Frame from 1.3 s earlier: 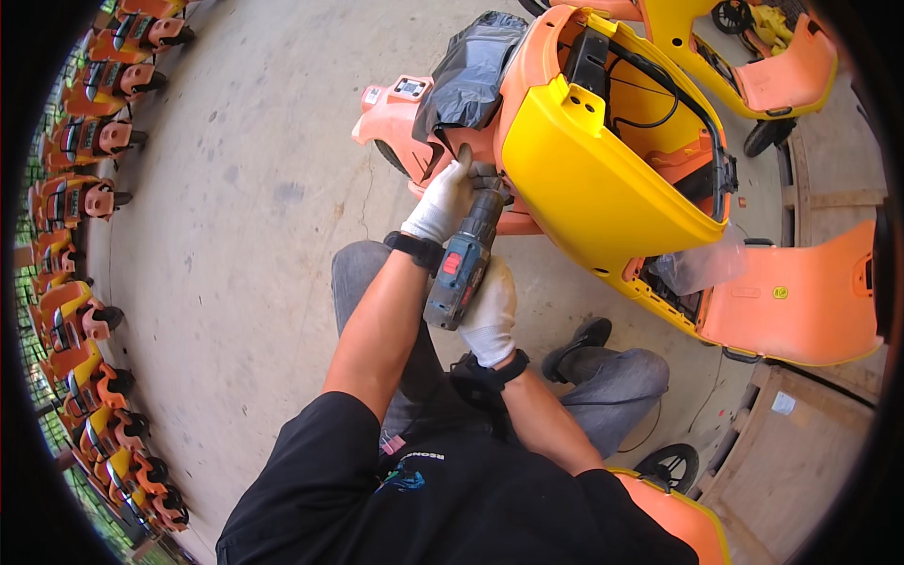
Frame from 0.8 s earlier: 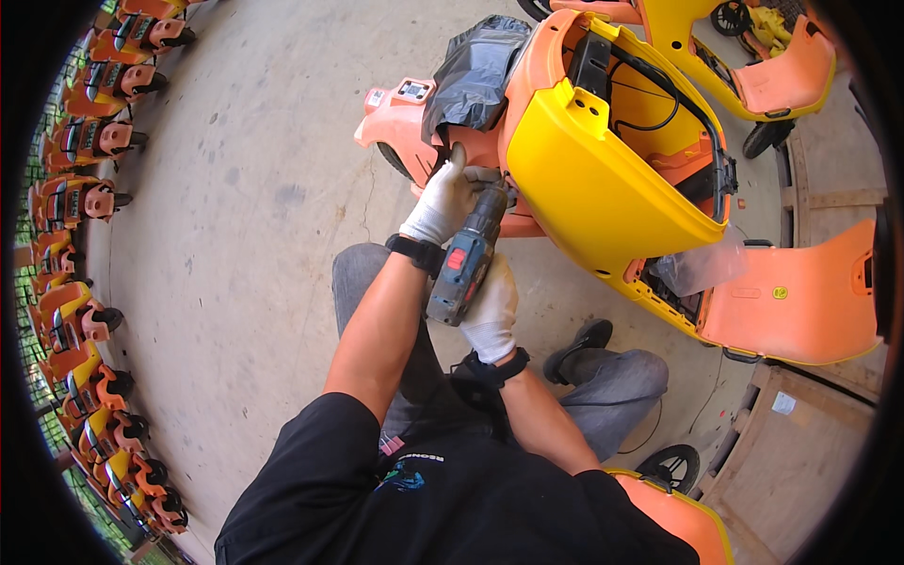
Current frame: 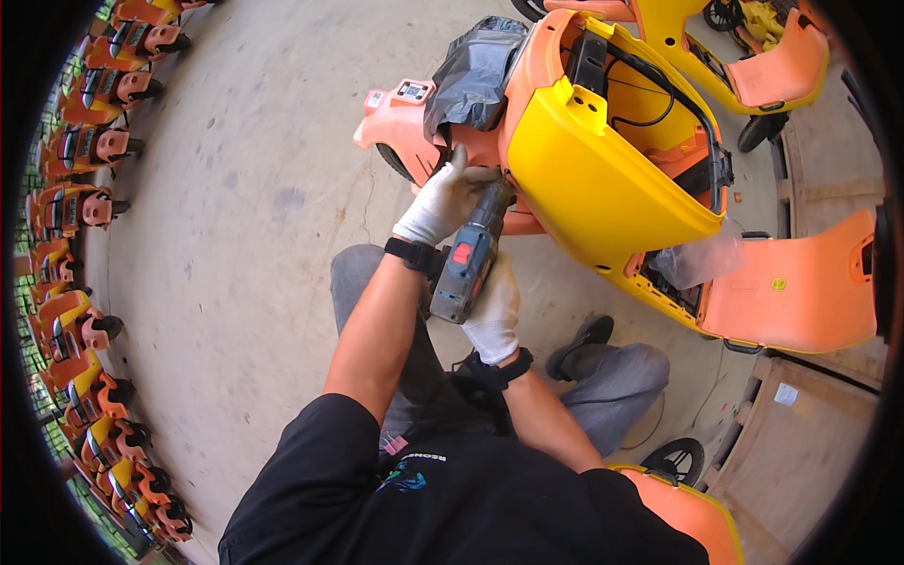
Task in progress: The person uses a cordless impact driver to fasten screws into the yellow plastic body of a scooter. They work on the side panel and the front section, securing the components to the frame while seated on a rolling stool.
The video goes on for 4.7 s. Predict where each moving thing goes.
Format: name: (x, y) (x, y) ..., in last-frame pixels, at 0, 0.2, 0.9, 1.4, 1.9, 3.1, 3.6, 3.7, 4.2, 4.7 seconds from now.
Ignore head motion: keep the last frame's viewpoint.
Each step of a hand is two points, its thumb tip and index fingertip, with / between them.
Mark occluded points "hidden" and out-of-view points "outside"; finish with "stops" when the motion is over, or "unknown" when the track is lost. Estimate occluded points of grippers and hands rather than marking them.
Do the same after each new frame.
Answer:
teal and black cordless impact driver: (472, 251) (468, 254) (474, 236) (458, 233) (457, 239) (461, 248) (610, 310) (666, 324) (751, 320) (756, 311)
left hand: (459, 142)/(502, 176) (444, 195)/(462, 196) (466, 258)/(462, 230) (435, 235)/(439, 212) (431, 239)/(432, 222) (460, 261)/(448, 271) (556, 296)/(541, 300) (589, 307)/(575, 301) (713, 283)/(716, 270) (704, 284)/(705, 271)
right hand: (457, 268)/(472, 260) (454, 269)/(472, 264) (453, 256)/(455, 248) (426, 264)/(455, 246) (440, 274)/(465, 256) (455, 293)/(480, 268) (588, 323)/(586, 312) (646, 323)/(644, 311) (746, 297)/(746, 292) (745, 294)/(743, 289)

